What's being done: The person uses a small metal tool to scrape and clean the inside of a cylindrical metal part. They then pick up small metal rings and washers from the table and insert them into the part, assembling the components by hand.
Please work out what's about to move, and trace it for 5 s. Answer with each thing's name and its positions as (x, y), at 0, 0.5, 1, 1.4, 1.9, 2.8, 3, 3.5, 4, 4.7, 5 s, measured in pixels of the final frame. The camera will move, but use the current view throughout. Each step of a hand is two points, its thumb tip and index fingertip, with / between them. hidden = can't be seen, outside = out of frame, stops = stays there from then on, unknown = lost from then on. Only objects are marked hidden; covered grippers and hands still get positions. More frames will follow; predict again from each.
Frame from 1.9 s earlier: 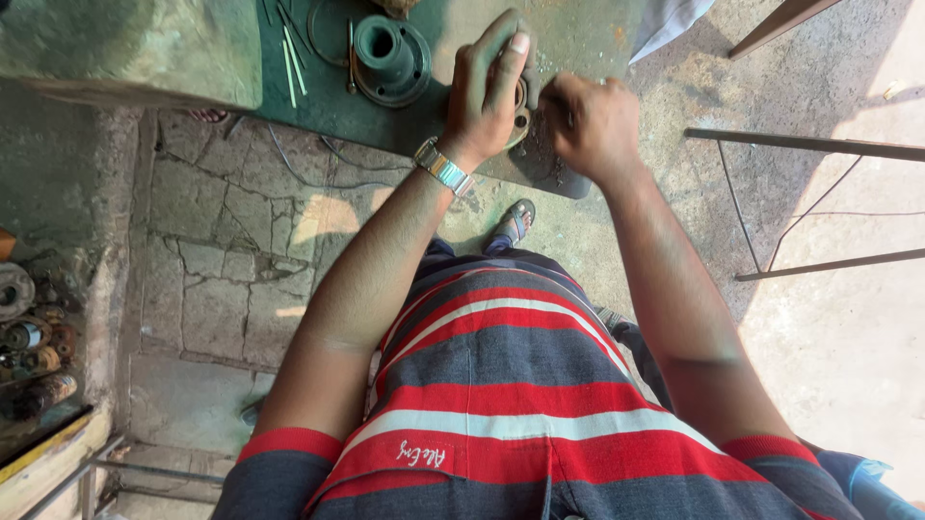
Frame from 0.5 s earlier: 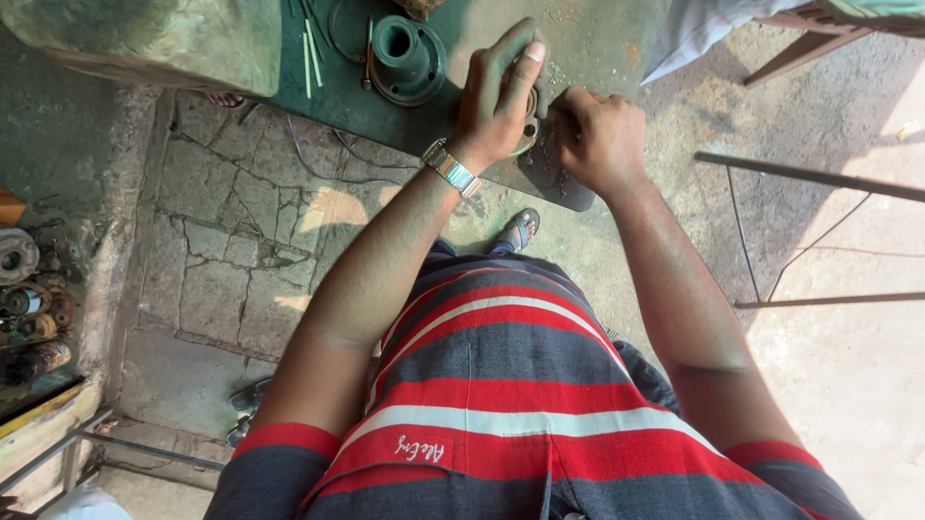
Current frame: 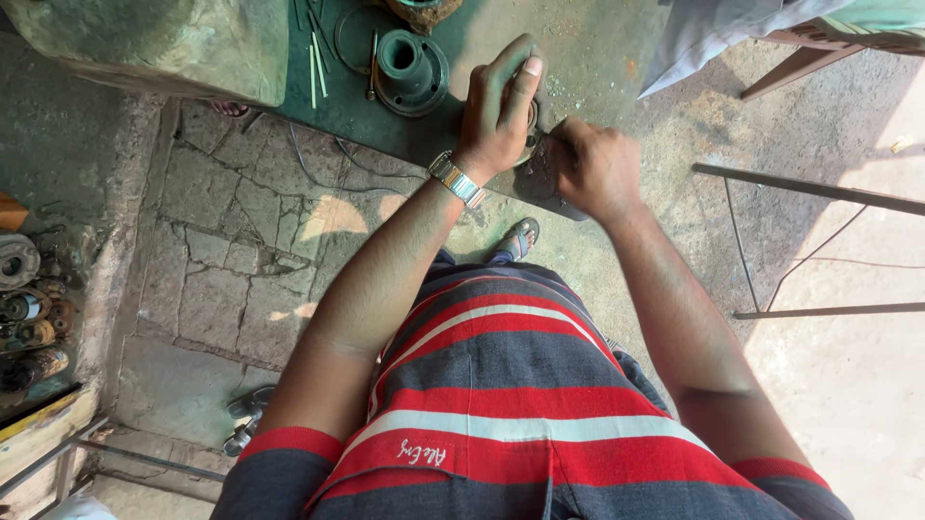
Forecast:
rusty flanged metal cylinder: (530, 127) (531, 127) (532, 127) (516, 107) (519, 121) (525, 114) (521, 119) (514, 131) stops
thin metal scraping tool: (545, 134) (547, 129) (546, 146) (541, 97) (539, 99) (532, 129) (538, 115) (528, 121) (520, 136) (539, 106) (541, 106)
left hand: (536, 59)/(533, 85) (540, 58)/(535, 84) (525, 60)/(530, 86) (521, 27)/(525, 56) (537, 23)/(533, 56) (531, 28)/(529, 72) (529, 29)/(524, 84) (525, 38)/(519, 87) (521, 43)/(519, 87) (538, 40)/(533, 77) (538, 36)/(535, 64)
right hand: (552, 138)/(560, 138) (555, 133)/(560, 131) (555, 150)/(558, 150) (553, 109)/(551, 95) (548, 118)/(549, 117) (544, 139)/(543, 135) (549, 136)/(546, 131) (543, 138)/(537, 125) (533, 147)/(525, 139) (553, 124)/(547, 120) (558, 127)/(546, 115)

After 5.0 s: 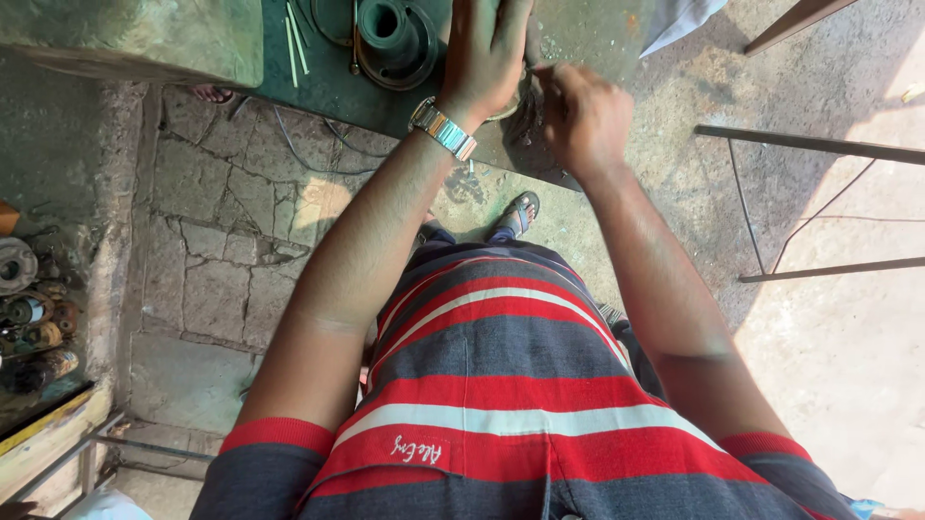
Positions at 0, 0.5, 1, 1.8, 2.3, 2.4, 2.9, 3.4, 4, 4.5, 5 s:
rusty flanged metal cylinder: (512, 103) (514, 89) (520, 103) (501, 84) (503, 91) (505, 90) (506, 85) (505, 84) (511, 86) stops
thin metal scraping tool: (536, 71) (535, 85) (531, 87) (525, 97) (522, 99) (522, 100) (532, 75) (539, 82) (533, 87) (529, 103) (527, 105)
left hand: outside/(529, 24) outside/(528, 23) outside (475, 4)/(477, 43) (495, 28)/(501, 50) (504, 25)/(502, 53) (520, 10)/(512, 40) (515, 8)/(503, 23) (521, 26)/(519, 39) stops
right hand: (555, 94)/(543, 81) (553, 100)/(535, 86) (545, 110)/(531, 91) (531, 114)/(530, 103) (540, 115)/(525, 102) (540, 109)/(529, 103) (538, 84)/(543, 83) (541, 93)/(543, 95) (537, 102)/(545, 101) (539, 111)/(551, 104) (549, 116)/(552, 109)

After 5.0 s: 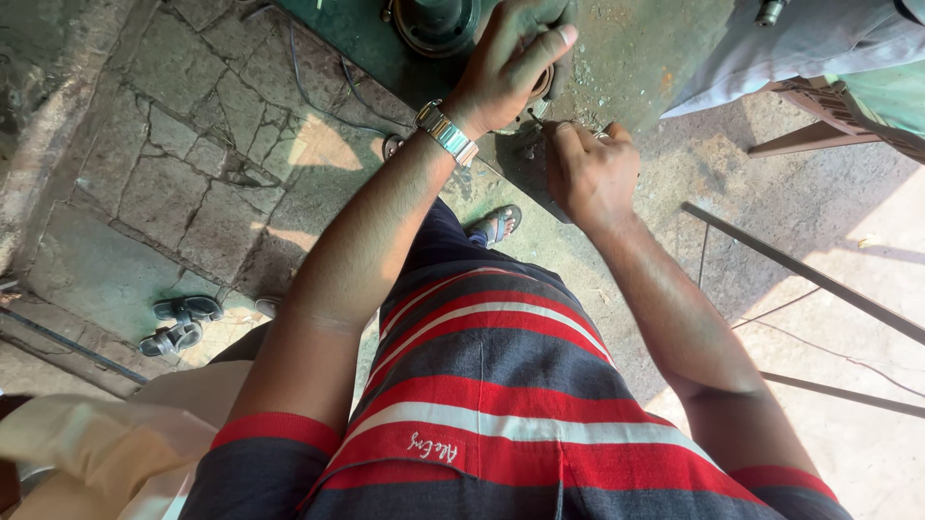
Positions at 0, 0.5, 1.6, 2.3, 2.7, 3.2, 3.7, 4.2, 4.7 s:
thin metal scraping tool: (542, 121) (549, 107) (562, 97) (555, 110) (542, 127) (560, 97) (556, 111) (554, 111) (541, 120)
left hand: (570, 38)/(565, 53) (567, 24)/(562, 45) (563, 21)/(560, 38) (545, 27)/(542, 59) (552, 15)/(565, 49) (563, 13)/(554, 48) (561, 12)/(550, 50) (564, 4)/(547, 36) (557, 3)/(555, 20)
right hand: (560, 140)/(564, 134) (582, 128)/(571, 124) (559, 114)/(561, 106) (551, 129)/(553, 118) (549, 138)/(548, 124) (559, 118)/(562, 116) (560, 129)/(568, 134) (561, 131)/(568, 128) (547, 129)/(550, 127)

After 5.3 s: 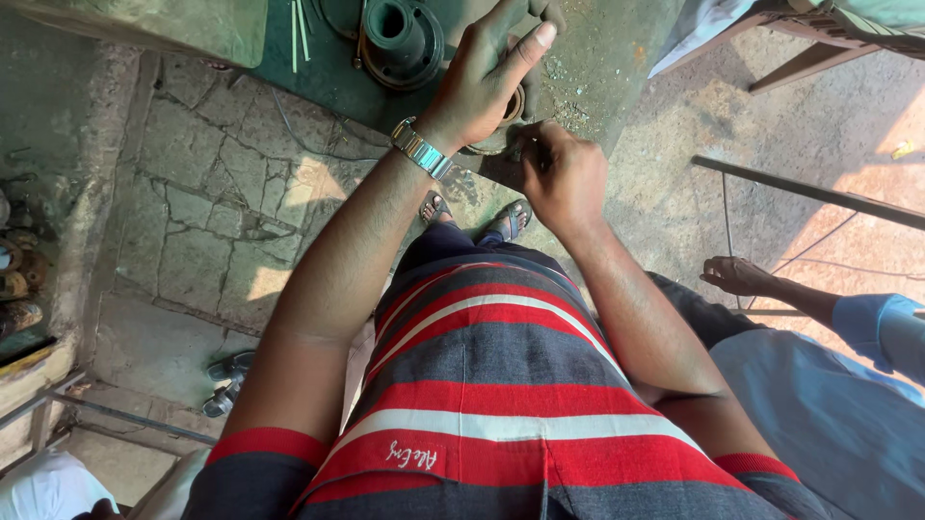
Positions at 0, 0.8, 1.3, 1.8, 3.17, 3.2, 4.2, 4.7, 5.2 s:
rusty flanged metal cylinder: (509, 113) (528, 125) (531, 124) (529, 126) (488, 91) (487, 94) (765, 305) (787, 395) (695, 240)
thin metal scraping tool: (522, 131) (533, 151) (539, 150) (540, 145) (652, 141) (650, 141) (687, 159) (734, 259) (687, 192)
left hand: (551, 36)/(556, 25) (555, 66)/(561, 68) (542, 63)/(549, 63) (547, 66)/(545, 76) (582, 163)/(565, 141) (579, 166)/(564, 145) (643, 449)/(691, 429) (751, 429)/(688, 432) (606, 306)/(626, 296)
right hand: (528, 146)/(528, 136) (535, 174)/(529, 167) (543, 164)/(546, 164) (546, 151)/(539, 152) (655, 149)/(654, 144) (653, 148)/(652, 143) (685, 169)/(686, 166) (734, 268)/(741, 253) (685, 209)/(692, 185)

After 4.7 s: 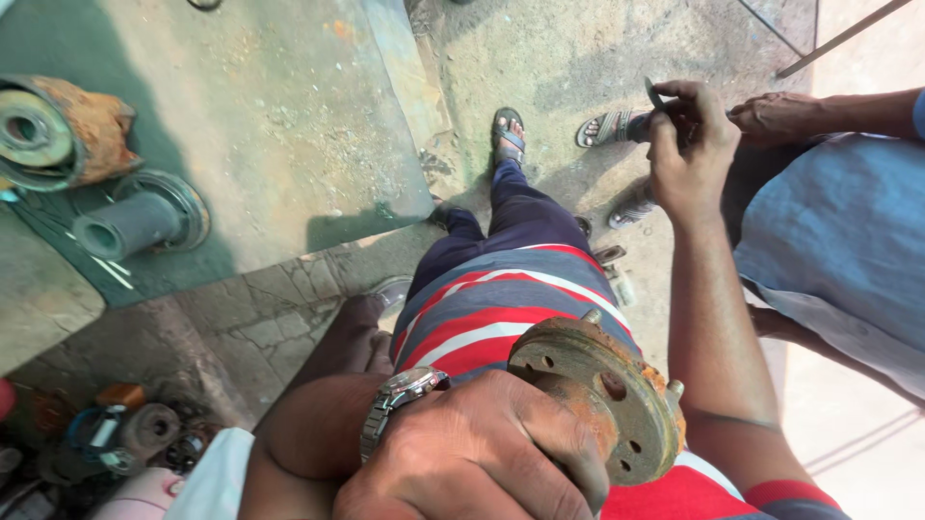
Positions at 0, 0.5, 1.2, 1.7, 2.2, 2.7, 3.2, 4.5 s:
rusty flanged metal cylinder: (590, 404) (366, 326) (283, 202) (288, 236) (281, 257) (278, 255) stops
thin metal scraping tool: (658, 100) (541, 84) (422, 130) (376, 144) (393, 207) (370, 168) (379, 196) (387, 160)
left hand: outside (267, 502)/(355, 413) (272, 170)/(280, 182) (237, 253)/(260, 238) (214, 282)/(248, 267) (201, 275)/(237, 261) (180, 265)/(217, 260) (193, 252)/(224, 253)
right hand: (664, 110)/(661, 89) (553, 102)/(541, 74) (468, 151)/(415, 122) (416, 164)/(399, 144) (410, 207)/(369, 192) (419, 182)/(414, 176) (389, 196)/(388, 192) (426, 171)/(417, 158)

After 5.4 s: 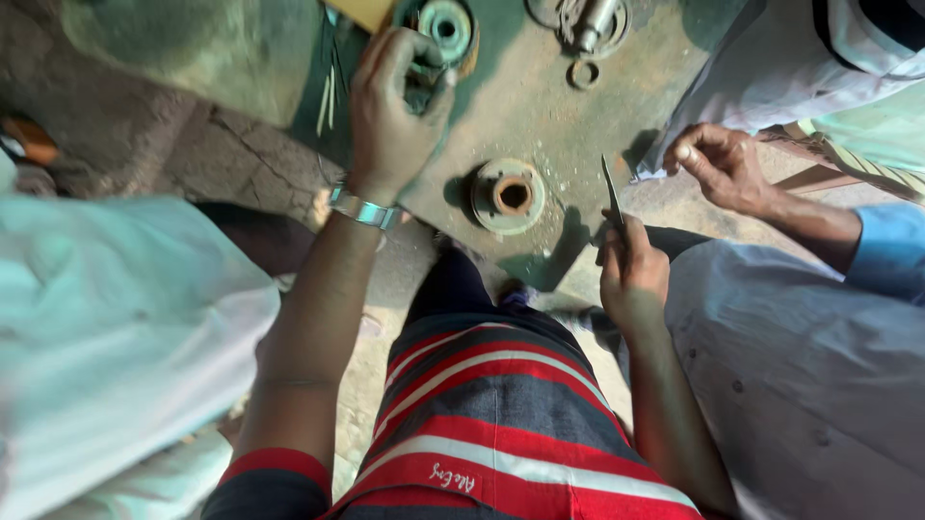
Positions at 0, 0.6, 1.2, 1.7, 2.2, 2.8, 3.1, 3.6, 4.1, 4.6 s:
thin metal scraping tool: (613, 199) (609, 185) (607, 168) (604, 158) (548, 115) (478, 56) (494, 30) (566, 109) (561, 133) (555, 118)
round metal bearing disc: (445, 29) (445, 29) (445, 29) (445, 29) (450, 45) (452, 43) (459, 10) (547, 93) (544, 139) (536, 137)
left hand: (456, 71)/(437, 60) (458, 70)/(448, 10) (424, 53)/(463, 25) (426, 86)/(460, 23) (426, 81)/(457, 12) (428, 62)/(455, 19) (431, 72)/outside (535, 134)/(549, 61) (529, 141)/(530, 122) (472, 117)/(494, 80)
right hand: (612, 235)/(608, 213) (596, 214)/(593, 198) (594, 197)/(591, 181) (589, 187)/(589, 171) (542, 128)/(527, 120) (442, 90)/(472, 30) (445, 53)/outside (532, 127)/(574, 79) (537, 164)/(556, 117) (536, 168)/(558, 111)

